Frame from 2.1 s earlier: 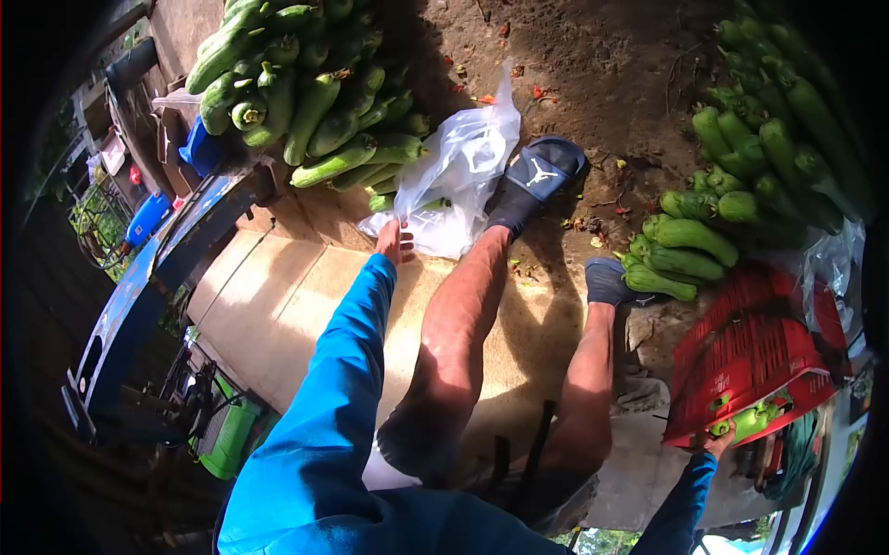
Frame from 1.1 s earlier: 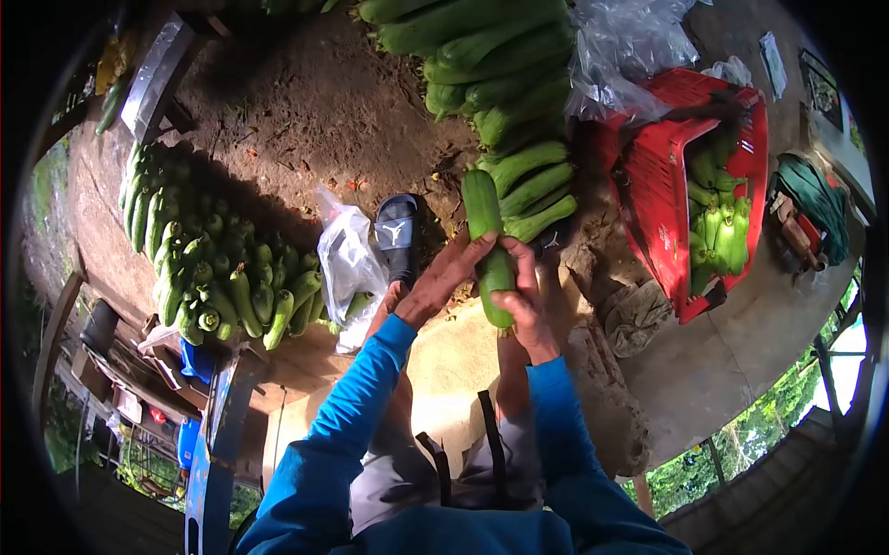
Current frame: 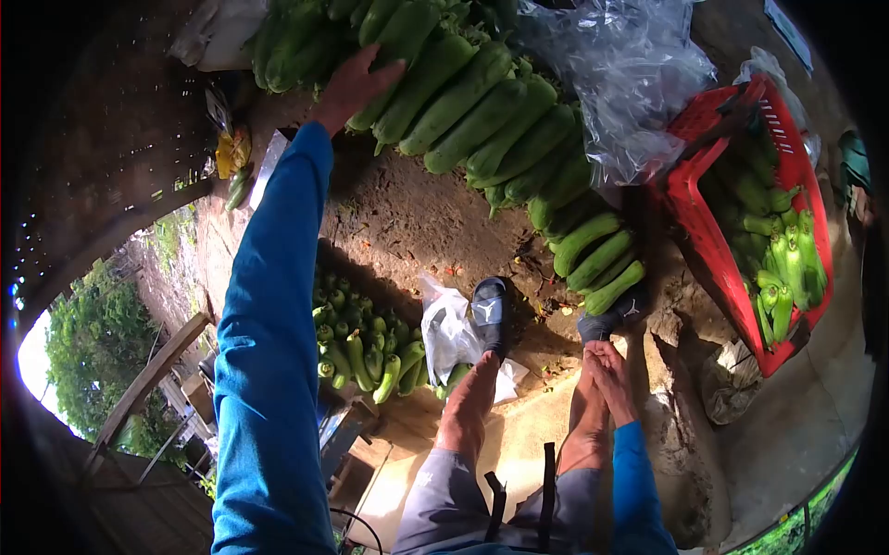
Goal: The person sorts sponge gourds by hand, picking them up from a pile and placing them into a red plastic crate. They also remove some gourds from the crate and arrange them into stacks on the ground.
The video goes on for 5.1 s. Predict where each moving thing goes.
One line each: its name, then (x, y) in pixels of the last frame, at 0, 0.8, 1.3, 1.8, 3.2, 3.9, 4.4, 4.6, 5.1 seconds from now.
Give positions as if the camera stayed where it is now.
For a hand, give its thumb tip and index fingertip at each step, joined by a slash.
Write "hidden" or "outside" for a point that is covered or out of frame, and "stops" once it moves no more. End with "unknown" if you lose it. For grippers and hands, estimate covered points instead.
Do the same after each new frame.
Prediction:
long thick sponge gourd: hidden (797, 276) (797, 276) (799, 276) (510, 297) (333, 165) (316, 98) (314, 100) (291, 145)
long large sponge gourd: hidden (808, 264) (808, 264) (809, 261) (544, 289) (417, 137) (398, 73) (396, 81) (396, 81)
left hand: (399, 55)/(379, 41) (577, 160)/(576, 150) (784, 280)/(779, 267) (811, 268)/(794, 260) (500, 222)/(521, 233) (331, 117)/(353, 115) (329, 79)/(348, 52) (324, 83)/(337, 56) (279, 103)/(314, 105)
right hand: (587, 351)/(587, 342) (707, 326)/(709, 315) (814, 310)/(832, 299) (805, 300)/(824, 268) (556, 306)/(542, 278) (379, 156)/(400, 135) (376, 83)/(403, 97) (409, 117)/(424, 134) (373, 202)/(386, 204)

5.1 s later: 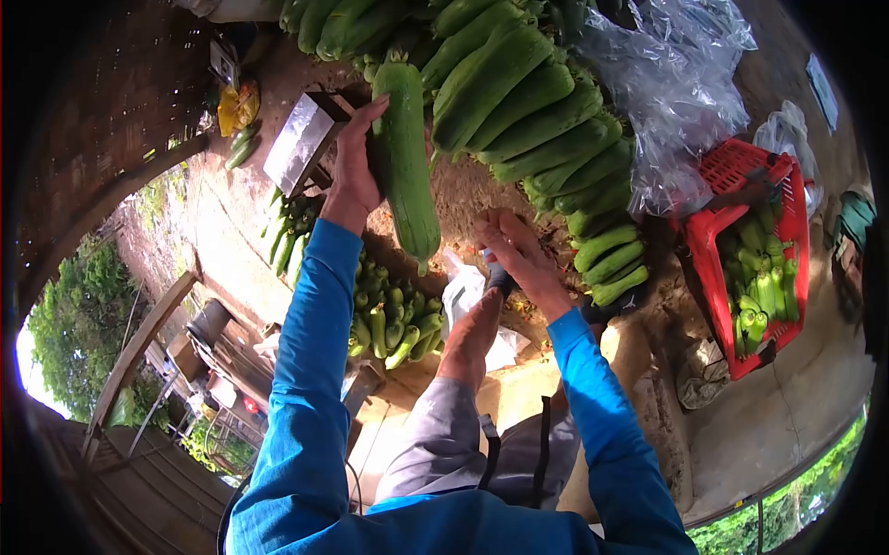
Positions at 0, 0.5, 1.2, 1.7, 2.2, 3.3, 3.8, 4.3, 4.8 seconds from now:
long thick sponge gourd: (404, 160) (412, 236) (332, 363) (341, 360) (342, 358) (379, 349) (431, 346) hidden hidden
left hand: (379, 99)/(415, 106) (397, 229)/(419, 230) (326, 362)/(338, 355) (332, 361)/(347, 354) (340, 359)/(353, 353) (384, 344)/(404, 349) (432, 288)/(441, 294) (584, 293)/(578, 292) (729, 322)/(725, 315)
right hand: (479, 226)/(480, 223) (425, 284)/(442, 270) (465, 295)/(482, 295) (486, 278)/(506, 278) (490, 272)/(506, 273) (506, 290)/(521, 293) (544, 309)/(551, 315) (710, 310)/(716, 305) (741, 247)/(763, 234)

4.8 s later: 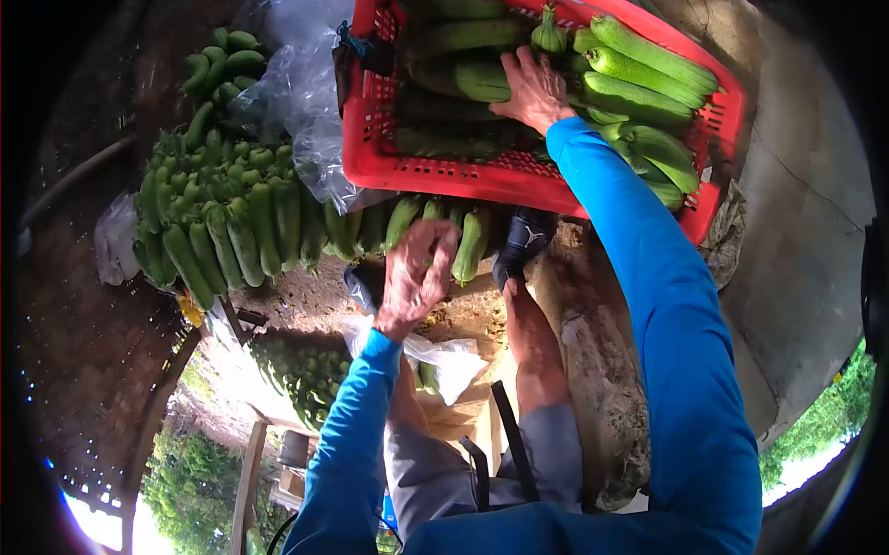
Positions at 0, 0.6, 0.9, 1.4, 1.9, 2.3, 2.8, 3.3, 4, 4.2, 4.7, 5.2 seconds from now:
plump pale sponge gourd: (475, 79) (568, 164) (586, 180) (432, 239) (376, 316) (468, 276) (495, 256) (504, 243) (511, 235) stops
light green sponge gourd: (465, 36) (472, 56) (452, 97) (325, 292) (332, 318) (387, 311) (415, 279) (406, 279) (465, 254) (461, 243) (490, 242) (495, 247)
left hand: (451, 236)/(450, 229) (476, 69)/(449, 43) (441, 74)/(460, 83) (294, 290)/(335, 296) (317, 320)/(338, 319) (380, 313)/(393, 310) (414, 286)/(418, 280) (408, 281)/(413, 281) (449, 247)/(452, 235) (432, 158)/(431, 149) (431, 137)/(415, 143) (425, 139)/(409, 147)
right hand: (499, 96)/(507, 48) (598, 192)/(589, 173) (631, 185)/(597, 191) (521, 251)/(452, 268) (394, 326)/(397, 319) (468, 295)/(476, 290) (482, 276)/(511, 259) (493, 262)/(507, 254) (471, 272)/(486, 261) (465, 269)/(489, 250) (476, 263)/(497, 253) (451, 86)/(464, 63)

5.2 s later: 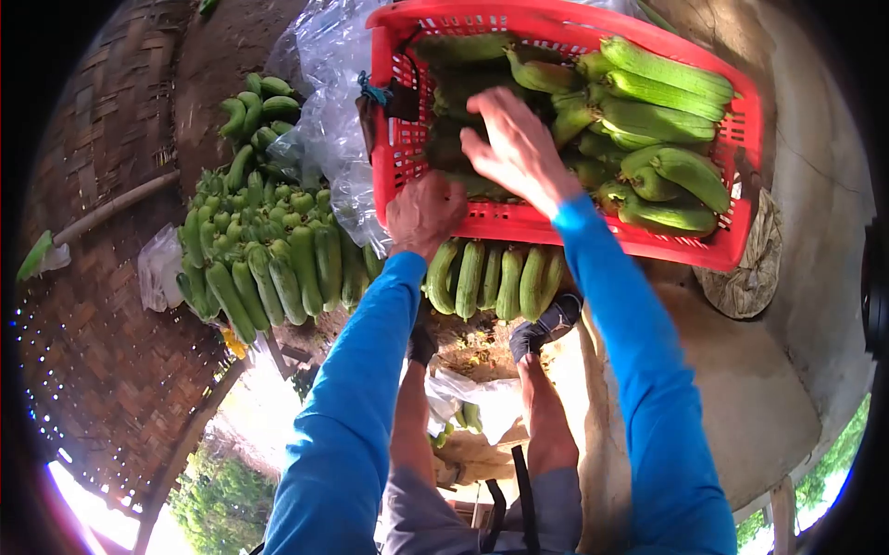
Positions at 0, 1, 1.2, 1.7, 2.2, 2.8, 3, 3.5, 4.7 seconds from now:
short green sponge gourd: (543, 74) (473, 79) (488, 82) (377, 163) (220, 233) (204, 262) (208, 254) (240, 167) (230, 171)
green sponge gourd: (465, 50) (445, 53) (491, 98) (379, 157) (209, 214) (184, 252) (190, 246) (235, 150) (227, 150)
left hand: (454, 183)/(439, 191) (446, 182)/(439, 190) (450, 189)/(445, 197) (416, 279)/(409, 252) (426, 398)/(427, 391) (420, 367)/(422, 357) (415, 359)/(419, 349) (383, 355)/(395, 348) (365, 352)/(382, 344)
right hand: (471, 129)/(480, 105) (465, 95)/(466, 63) (456, 104)/(468, 76) (293, 151)/(292, 171) (162, 247)/(184, 236) (196, 282)/(177, 266) (195, 275)/(181, 260) (206, 212)/(217, 184) (205, 215)/(212, 189)

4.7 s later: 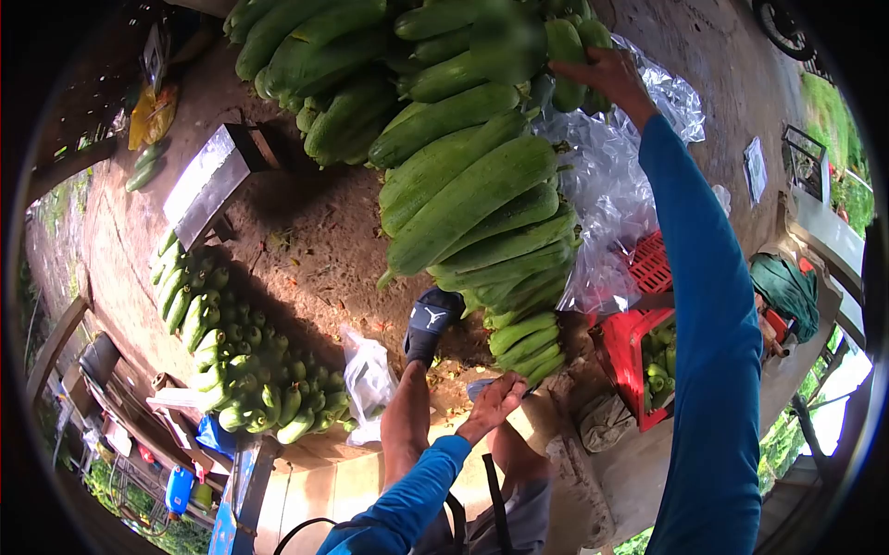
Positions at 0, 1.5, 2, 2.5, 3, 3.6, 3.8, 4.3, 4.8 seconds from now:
short green sponge gourd: (564, 62) (569, 83) (569, 83) (569, 83) hidden hidden hidden hidden hidden
green sponge gourd: (596, 62) (582, 92) (582, 92) (582, 92) hidden hidden hidden hidden hidden
small green sponge gourd: hidden (627, 290) (632, 303) (578, 59) (619, 62) (662, 68) stops
ridged green sponge gourd: hidden (666, 392) (666, 392) (666, 392) (666, 392) (664, 386) (682, 396) (647, 402) (671, 427)
left hand: (522, 386)/(519, 380) (667, 364)/(667, 355) (651, 351)/(644, 341) (649, 349)/(643, 339) (652, 349)/(648, 343) (651, 349)/(644, 342) (649, 349)/(641, 341) (645, 347)/(638, 335) (672, 395)/(665, 380)
right hand: (556, 64)/(577, 63) (676, 326)/(680, 327) (676, 324)/(671, 319) (761, 262)/(742, 231) (667, 388)/(668, 384) (662, 396)/(675, 386) (680, 399)/(683, 391) (645, 412)/(654, 393) (677, 428)/(667, 417)

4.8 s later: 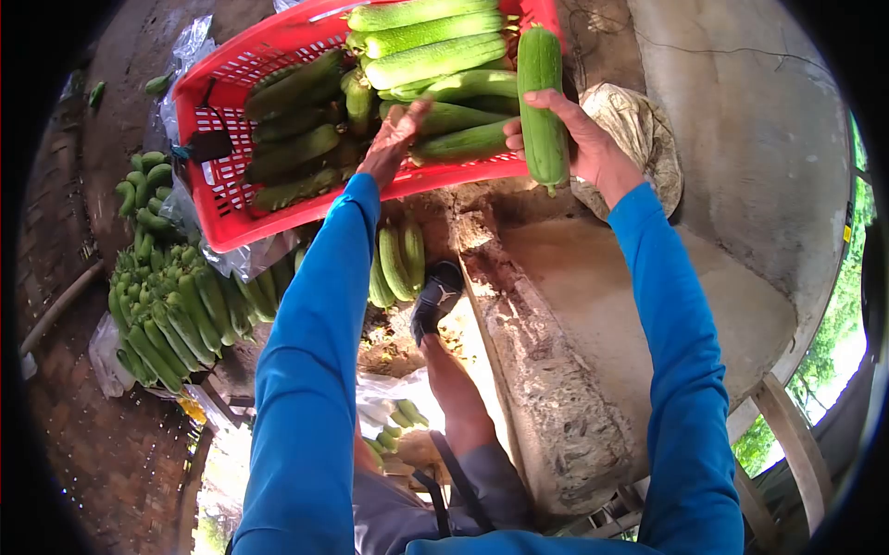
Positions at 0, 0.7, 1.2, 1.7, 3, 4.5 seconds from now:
ridged green sponge gourd: (542, 105) (540, 149) (519, 221) (264, 447) (195, 422) (289, 423)
slender green sponge gourd: (451, 119) (498, 145) (455, 181) (235, 362) (207, 403) (265, 366)
dark green sponge gourd: (465, 143) (508, 140) (472, 190) (243, 394) (195, 407) (291, 400)
left hand: (419, 101)/(428, 96) (479, 87)/(484, 94) (411, 232)/(385, 197) (214, 469)/(187, 426) (191, 460)/(184, 441) (237, 405)/(233, 390)
right hand: (530, 94)/(521, 104) (539, 120)/(503, 146) (500, 208)/(486, 206) (246, 464)/(265, 416) (184, 425)/(193, 407) (276, 419)/(286, 401)

